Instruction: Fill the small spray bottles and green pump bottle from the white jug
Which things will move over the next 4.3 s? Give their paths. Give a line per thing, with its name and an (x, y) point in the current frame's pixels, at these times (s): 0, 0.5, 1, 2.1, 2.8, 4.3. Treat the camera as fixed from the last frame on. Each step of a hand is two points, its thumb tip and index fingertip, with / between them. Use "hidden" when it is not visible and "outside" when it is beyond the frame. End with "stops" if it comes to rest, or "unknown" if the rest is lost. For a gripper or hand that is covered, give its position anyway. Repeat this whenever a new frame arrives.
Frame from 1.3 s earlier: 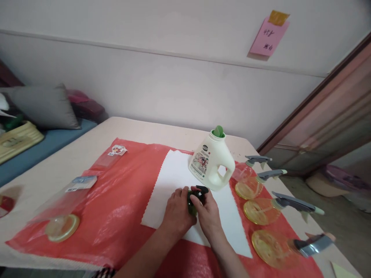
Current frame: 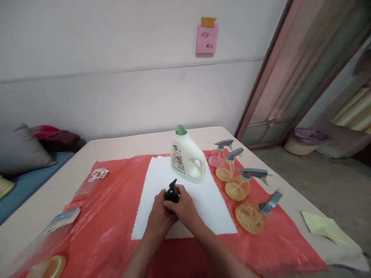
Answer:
dark green pump bottle: (171, 201) (169, 200) (168, 208) (201, 188) stops
black pump head with tube: (172, 188) (165, 190) (167, 194) (215, 178) (223, 175) (223, 175)
left hand: (177, 211)/(170, 192) (181, 201)/(172, 190) (176, 207)/(162, 189) (173, 212)/(171, 197) (171, 210)/(170, 196) (178, 209)/(178, 192)
right hand: (166, 203)/(172, 188) (161, 206)/(166, 183) (168, 202)/(168, 198) (207, 177)/(208, 178) (219, 176)/(246, 172) unknown

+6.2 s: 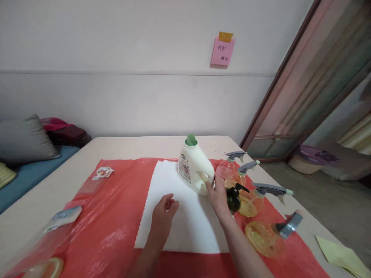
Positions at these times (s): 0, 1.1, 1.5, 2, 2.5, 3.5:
dark green pump bottle: (232, 201) (232, 201) (224, 202) (223, 202) (213, 197) (211, 198)
black pump head with tube: (239, 188) (239, 188) (239, 187) (237, 187) (231, 187) (232, 185)
white jug with green spout: (195, 166) (168, 189) (165, 189) (170, 185) (170, 182) (175, 183)
left hand: (177, 200)/(174, 196) (151, 192)/(148, 186) (150, 189)/(145, 182) (154, 186)/(150, 182) (155, 187)/(151, 182) (196, 208)/(194, 198)
right hand: (206, 181)/(208, 174) (188, 208)/(184, 207) (225, 190)/(227, 197) (226, 191)/(237, 195) (218, 187)/(222, 191) (218, 186)/(221, 190)

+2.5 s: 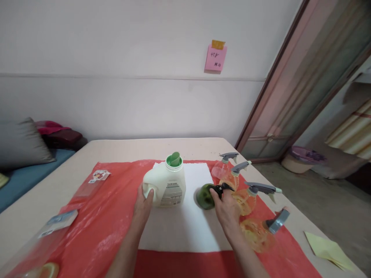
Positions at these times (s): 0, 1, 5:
dark green pump bottle: (208, 196) (205, 197) (191, 174)
left hand: (152, 188)/(148, 184) (191, 207)/(189, 198) unknown
right hand: (212, 187)/(216, 191) (212, 185)/(216, 190) (208, 173)/(203, 167)

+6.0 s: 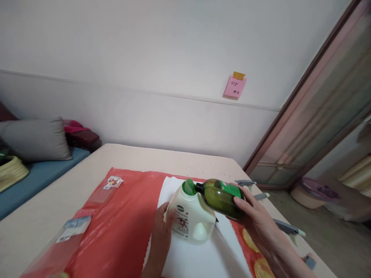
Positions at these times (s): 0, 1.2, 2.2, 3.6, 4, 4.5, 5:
left hand: (172, 207)/(168, 203) (159, 205)/(160, 206) stops

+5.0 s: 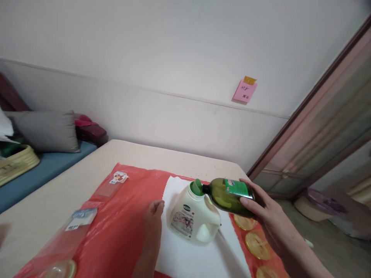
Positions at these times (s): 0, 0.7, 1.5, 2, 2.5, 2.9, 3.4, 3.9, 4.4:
left hand: (163, 201)/(163, 203) (163, 201)/(163, 203) (163, 201)/(164, 204) (164, 202)/(163, 204) (164, 201)/(163, 203) (164, 202)/(163, 204) (164, 202)/(164, 204) (177, 208)/(177, 204) (179, 209)/(180, 206)

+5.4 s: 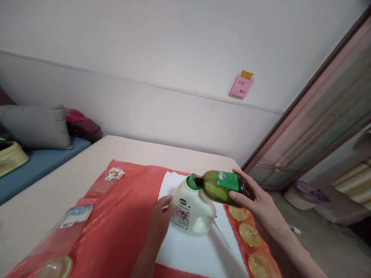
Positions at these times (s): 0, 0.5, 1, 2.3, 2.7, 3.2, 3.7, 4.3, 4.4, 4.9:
dark green pump bottle: (222, 187) (222, 188) (222, 187) (221, 186) (221, 186) (221, 186) (218, 183) (216, 182) stops
right hand: (229, 188)/(232, 170) (229, 188)/(231, 170) (227, 188)/(231, 170) (227, 189)/(231, 169) (227, 188)/(231, 169) (226, 188)/(231, 168) (223, 185)/(228, 165) (219, 184)/(227, 161) stops

